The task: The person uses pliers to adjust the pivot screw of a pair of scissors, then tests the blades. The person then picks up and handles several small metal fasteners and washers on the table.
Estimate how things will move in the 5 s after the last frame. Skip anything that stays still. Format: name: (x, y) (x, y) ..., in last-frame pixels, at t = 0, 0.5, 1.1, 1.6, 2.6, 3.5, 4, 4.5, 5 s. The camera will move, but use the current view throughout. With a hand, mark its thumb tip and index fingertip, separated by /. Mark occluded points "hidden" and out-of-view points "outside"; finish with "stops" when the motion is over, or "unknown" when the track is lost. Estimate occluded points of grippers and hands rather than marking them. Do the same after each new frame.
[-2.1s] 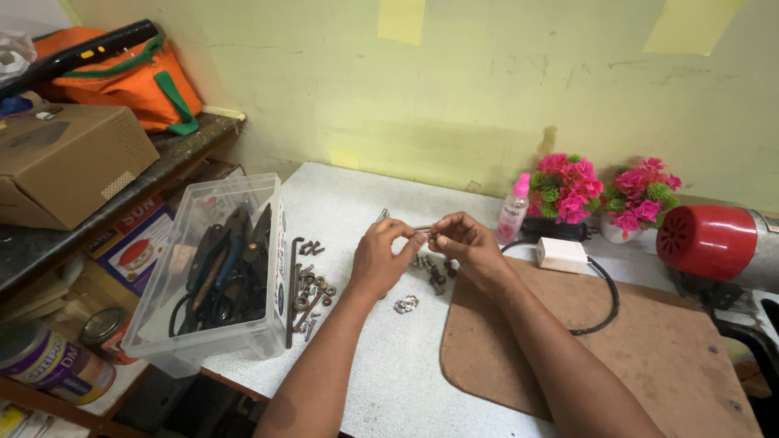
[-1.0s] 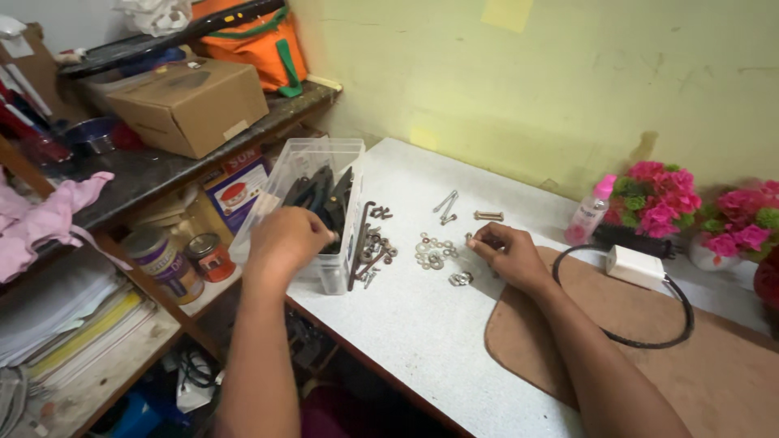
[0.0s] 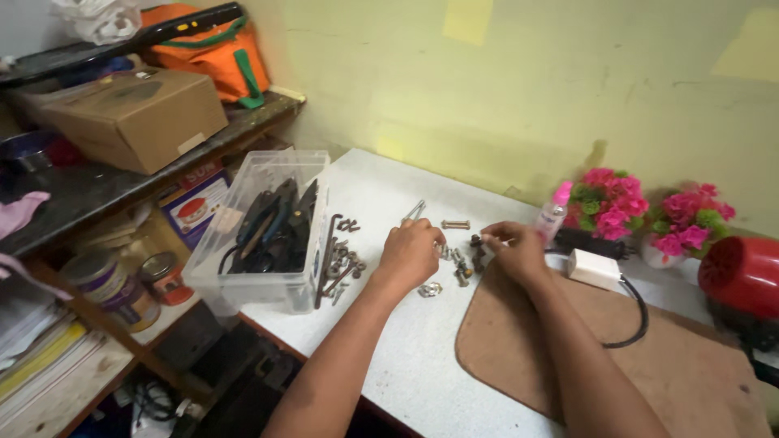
small metal bolt: hidden (478, 240) (448, 224) (449, 226) (446, 231) (441, 233) hidden hidden hidden
left hand: (436, 250)/(442, 244) (436, 253)/(436, 241) (450, 235)/(440, 215) (449, 234)/(446, 218) (444, 236)/(445, 227) (286, 243)/(280, 262) (290, 252)/(288, 278) (285, 256)/(284, 276) (370, 301)/(379, 281)
right hand: (486, 238)/(487, 232) (487, 239)/(481, 233) (460, 230)/(456, 224) (457, 232)/(455, 226) (454, 237)/(454, 231) (444, 237)/(444, 239) (461, 250)/(469, 245) (446, 263)/(433, 256) (393, 277)/(387, 257)

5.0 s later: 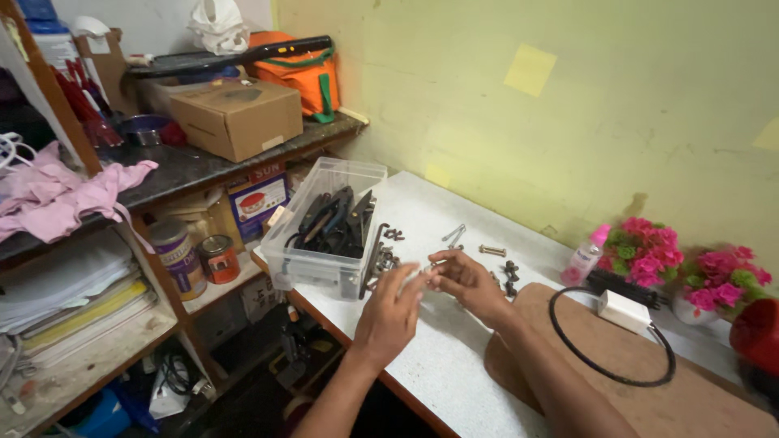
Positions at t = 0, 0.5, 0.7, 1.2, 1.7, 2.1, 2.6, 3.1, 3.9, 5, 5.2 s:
small silver bolt: (428, 270) (421, 292) (421, 292) (423, 291) (421, 293) (425, 293) (427, 297) (459, 272) hidden hidden hidden
left hand: (420, 292)/(430, 276) (415, 292)/(414, 286) (414, 288)/(409, 294) (416, 287)/(419, 293) (417, 283)/(411, 301) (420, 288)/(421, 292) (430, 311)/(418, 312) (378, 264)/(370, 260) (443, 314)/(443, 290) (443, 322)/(441, 308) (443, 320)/(441, 306)
right hand: (438, 280)/(434, 264) (431, 297)/(425, 268) (431, 298)/(427, 271) (430, 296)/(428, 270) (430, 296)/(427, 271) (431, 297)/(428, 273) (430, 298)/(428, 274) (457, 273)/(464, 270) (487, 283)/(504, 285) (484, 284)/(482, 280) (483, 280)/(478, 275)

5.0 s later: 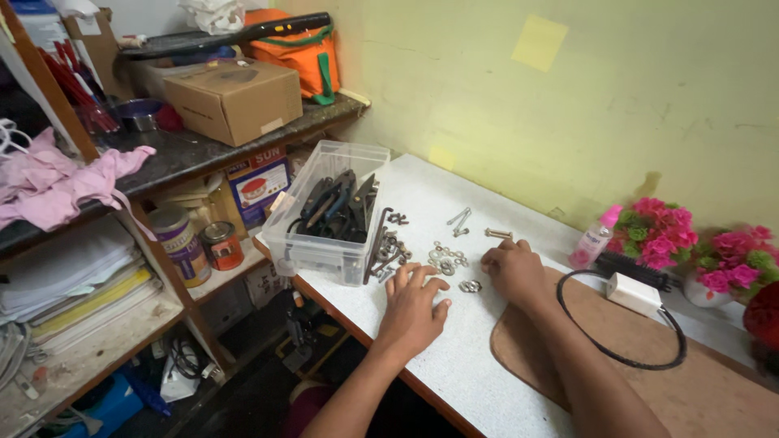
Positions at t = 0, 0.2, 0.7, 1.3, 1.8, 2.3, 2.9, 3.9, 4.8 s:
small silver bolt: hidden hidden (426, 273) (429, 272) (428, 274) (428, 276) (462, 247) hidden hidden
left hand: (447, 305)/(445, 291) (448, 304)/(445, 290) (431, 286)/(429, 273) (416, 264)/(421, 282) (435, 283)/(422, 256) (428, 285)/(421, 259) (409, 259)/(411, 256) (479, 286)/(477, 270) (460, 260)/(463, 242)
right hand: (488, 267)/(486, 263) (487, 263)/(482, 258) (435, 276)/(429, 268) (438, 275)/(438, 266) (436, 277)/(438, 265) (436, 280)/(437, 269) (460, 247)/(460, 253) (499, 262)/(507, 265) (473, 258)/(475, 257)

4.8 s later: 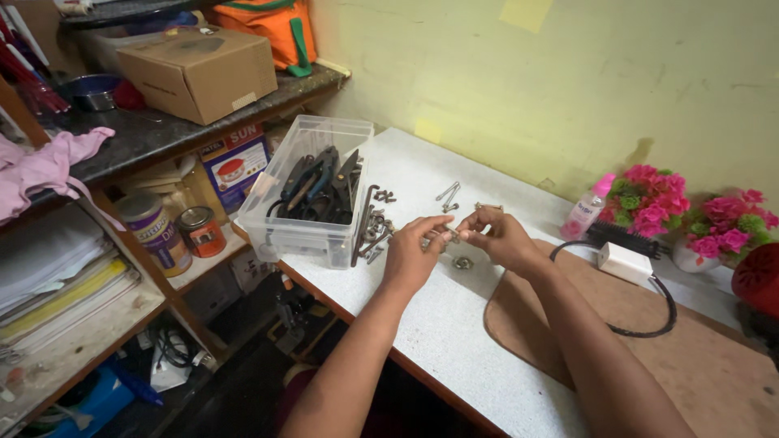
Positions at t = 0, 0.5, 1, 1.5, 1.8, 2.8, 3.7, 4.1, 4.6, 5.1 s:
small metal bolt: (453, 231) (451, 234) (498, 217) hidden hidden hidden hidden hidden hidden hidden
left hand: (448, 238)/(451, 219) (451, 243)/(446, 237) (438, 228)/(439, 233) (396, 238)/(391, 230) (395, 240)/(389, 227) (436, 233)/(435, 227) (436, 233)/(435, 228) (441, 238)/(438, 219) (447, 245)/(440, 213) (446, 245)/(431, 207)
right hand: (462, 235)/(464, 235) (456, 235)/(459, 235) (498, 218)/(503, 215) (483, 241)/(489, 240) (482, 232)/(483, 227) (448, 234)/(447, 220) (440, 243)/(443, 225) (443, 239)/(444, 233) stops

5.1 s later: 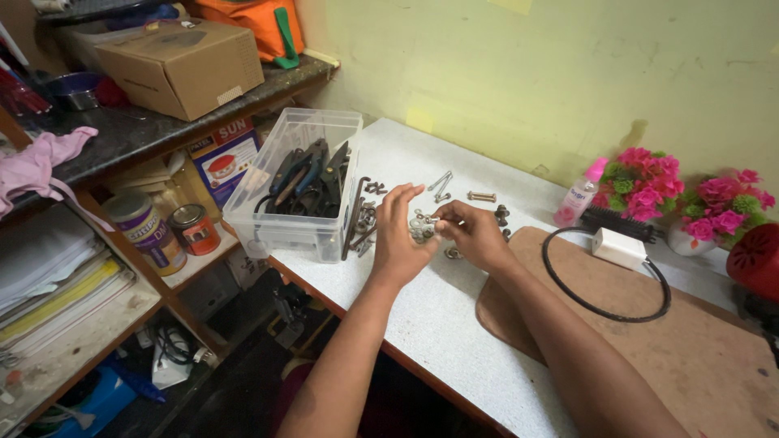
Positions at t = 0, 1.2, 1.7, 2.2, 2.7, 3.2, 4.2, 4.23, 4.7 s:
small metal bolt: (430, 220) (433, 217) (480, 193) hidden hidden hidden hidden hidden hidden
small metal bolt: hidden hidden hidden (490, 244) (454, 233) (438, 237) (442, 237) (441, 237) (434, 234)
left hand: (438, 234)/(422, 197) (427, 215)/(424, 218) (323, 193)/(312, 194) (429, 239)/(427, 235) (442, 258)/(442, 224) (437, 248)/(430, 241) (437, 252)/(414, 209) (437, 249)/(415, 213) (430, 244)/(427, 235)
right hand: (436, 224)/(436, 217) (436, 227)/(434, 213) (489, 200)/(488, 194) (497, 257)/(495, 244) (470, 246)/(469, 237) (449, 245)/(444, 234) (447, 243)/(442, 231) (447, 243)/(442, 232) (442, 238)/(438, 231)

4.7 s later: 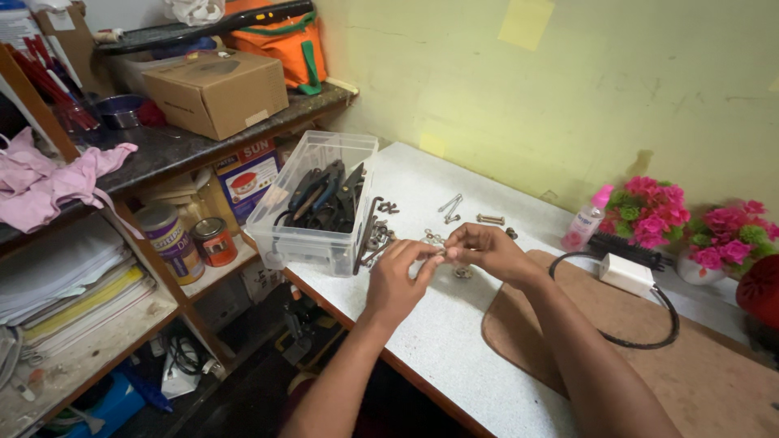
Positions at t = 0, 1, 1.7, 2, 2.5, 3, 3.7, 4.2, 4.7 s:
small metal bolt: (443, 252) (501, 234) hidden hidden hidden hidden hidden hidden hidden
small metal bolt: hidden hidden (468, 248) (445, 244) (436, 244) (438, 242) (437, 240) (476, 216) (497, 218)
left hand: (439, 260)/(436, 252) (432, 253)/(428, 251) (444, 263)/(446, 241) (437, 253)/(439, 243) (432, 251)/(430, 245) (435, 253)/(429, 243) (436, 252)/(430, 244) (435, 252)/(428, 242) (353, 216)/(347, 222)
right hand: (452, 256)/(448, 249) (501, 233)/(505, 230) (471, 253)/(476, 250) (445, 253)/(449, 242) (439, 254)/(444, 242) (443, 245)/(455, 251) (446, 251)/(444, 234) (473, 213)/(470, 231) (495, 217)/(500, 230)

